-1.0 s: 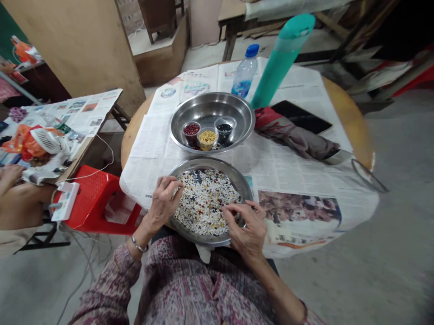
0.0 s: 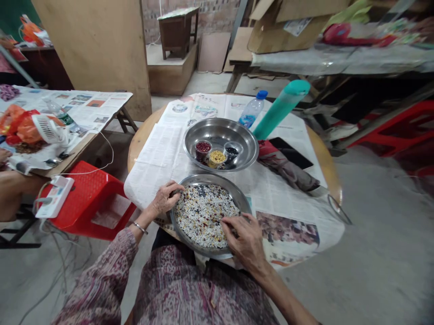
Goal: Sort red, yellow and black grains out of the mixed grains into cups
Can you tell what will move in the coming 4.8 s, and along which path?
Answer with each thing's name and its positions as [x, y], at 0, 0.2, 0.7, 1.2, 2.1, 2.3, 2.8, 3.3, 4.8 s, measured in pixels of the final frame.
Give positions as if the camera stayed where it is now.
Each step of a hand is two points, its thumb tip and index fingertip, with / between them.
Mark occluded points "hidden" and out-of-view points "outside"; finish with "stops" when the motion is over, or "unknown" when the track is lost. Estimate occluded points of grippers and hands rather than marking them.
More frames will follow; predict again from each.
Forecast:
clear plastic cup of yellow grains: [217, 159] [217, 159] [215, 158] [215, 159] [215, 157] [215, 156] [221, 150] [242, 183] [204, 216]
left hand: [179, 193]/[185, 191] [179, 194]/[185, 192] [179, 193]/[185, 191] [179, 193]/[185, 191] [179, 192]/[185, 191] [179, 192]/[186, 191] [179, 192]/[186, 191] [180, 191]/[186, 191] [217, 232]/[207, 202]
right hand: [223, 222]/[221, 222] [222, 201]/[219, 201] [211, 161]/[212, 155] [211, 160]/[214, 159] [209, 162]/[213, 151] [207, 161]/[213, 151] [212, 154]/[219, 140] [230, 185]/[239, 168] [216, 233]/[217, 215]

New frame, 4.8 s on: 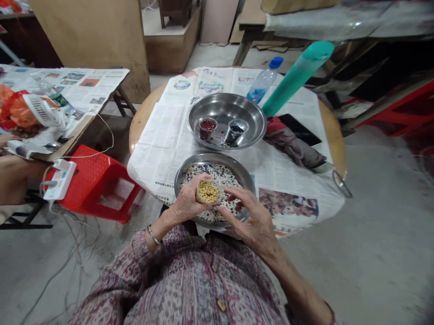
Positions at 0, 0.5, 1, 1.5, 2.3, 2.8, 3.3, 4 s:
clear plastic cup of yellow grains: [208, 192] [210, 196] [206, 198] [204, 194] [192, 176] [201, 164] [227, 125] [224, 132]
left hand: [221, 205]/[211, 178] [220, 205]/[217, 181] [214, 205]/[215, 183] [214, 200]/[213, 178] [204, 183]/[190, 156] [210, 172]/[205, 150] [231, 133]/[232, 114] [223, 136]/[232, 125]
right hand: [220, 206]/[222, 189] [219, 200]/[211, 194] [208, 197]/[201, 196] [206, 190]/[200, 193] [215, 185]/[210, 184] [201, 201]/[196, 200] [218, 191]/[209, 187] [216, 192]/[209, 190]

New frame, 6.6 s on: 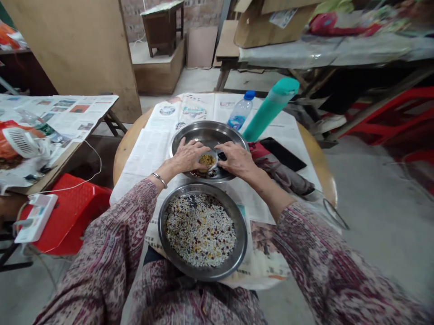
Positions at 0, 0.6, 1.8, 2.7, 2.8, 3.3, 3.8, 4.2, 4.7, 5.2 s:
left hand: [205, 168]/[210, 151] [192, 162]/[200, 146] [171, 227]/[177, 223] [193, 256]/[186, 232] [194, 257]/[192, 237] [200, 237]/[202, 216] [201, 214]/[205, 211] [190, 242]/[194, 227] [213, 214]/[218, 208] [211, 232]/[220, 227]
right hand: [219, 160]/[213, 148] [205, 168]/[201, 149] [200, 249]/[192, 250] [212, 237]/[207, 221] [210, 243]/[204, 226] [218, 222]/[207, 213] [225, 239]/[217, 234] [221, 244]/[218, 244] [231, 244]/[223, 236] [231, 244]/[224, 235]

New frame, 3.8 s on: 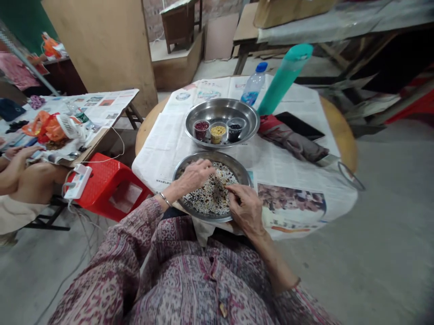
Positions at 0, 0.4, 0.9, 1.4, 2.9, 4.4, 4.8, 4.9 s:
left hand: [210, 175]/[214, 174] [200, 199]/[204, 187] [221, 174]/[226, 169] [219, 192]/[228, 188] [195, 185]/[199, 184] [185, 181]/[188, 177] stops

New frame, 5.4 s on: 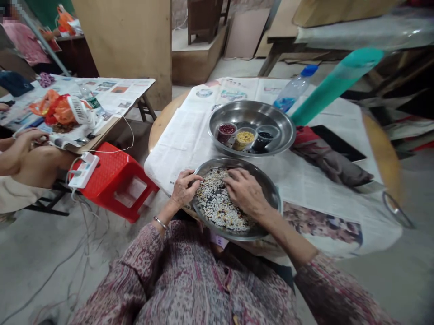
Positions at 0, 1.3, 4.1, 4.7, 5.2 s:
left hand: [198, 181]/[203, 181] [200, 184]/[204, 184] [199, 183]/[203, 180] [213, 211]/[214, 199] [243, 211]/[246, 210]
right hand: [225, 185]/[221, 181] [226, 208]/[218, 209] [239, 217]/[240, 223] unknown

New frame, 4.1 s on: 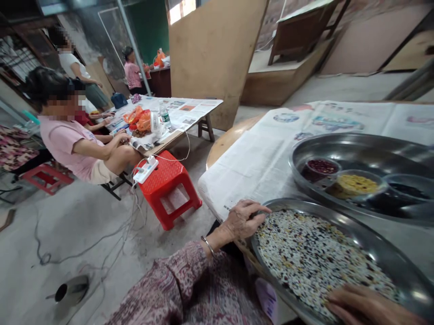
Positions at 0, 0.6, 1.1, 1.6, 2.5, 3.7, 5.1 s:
left hand: [266, 215]/[272, 214] [281, 258]/[285, 244] [339, 284]/[344, 285] [308, 281]/[327, 266] [338, 252]/[350, 249] [328, 244]/[337, 251] [324, 263]/[327, 267]

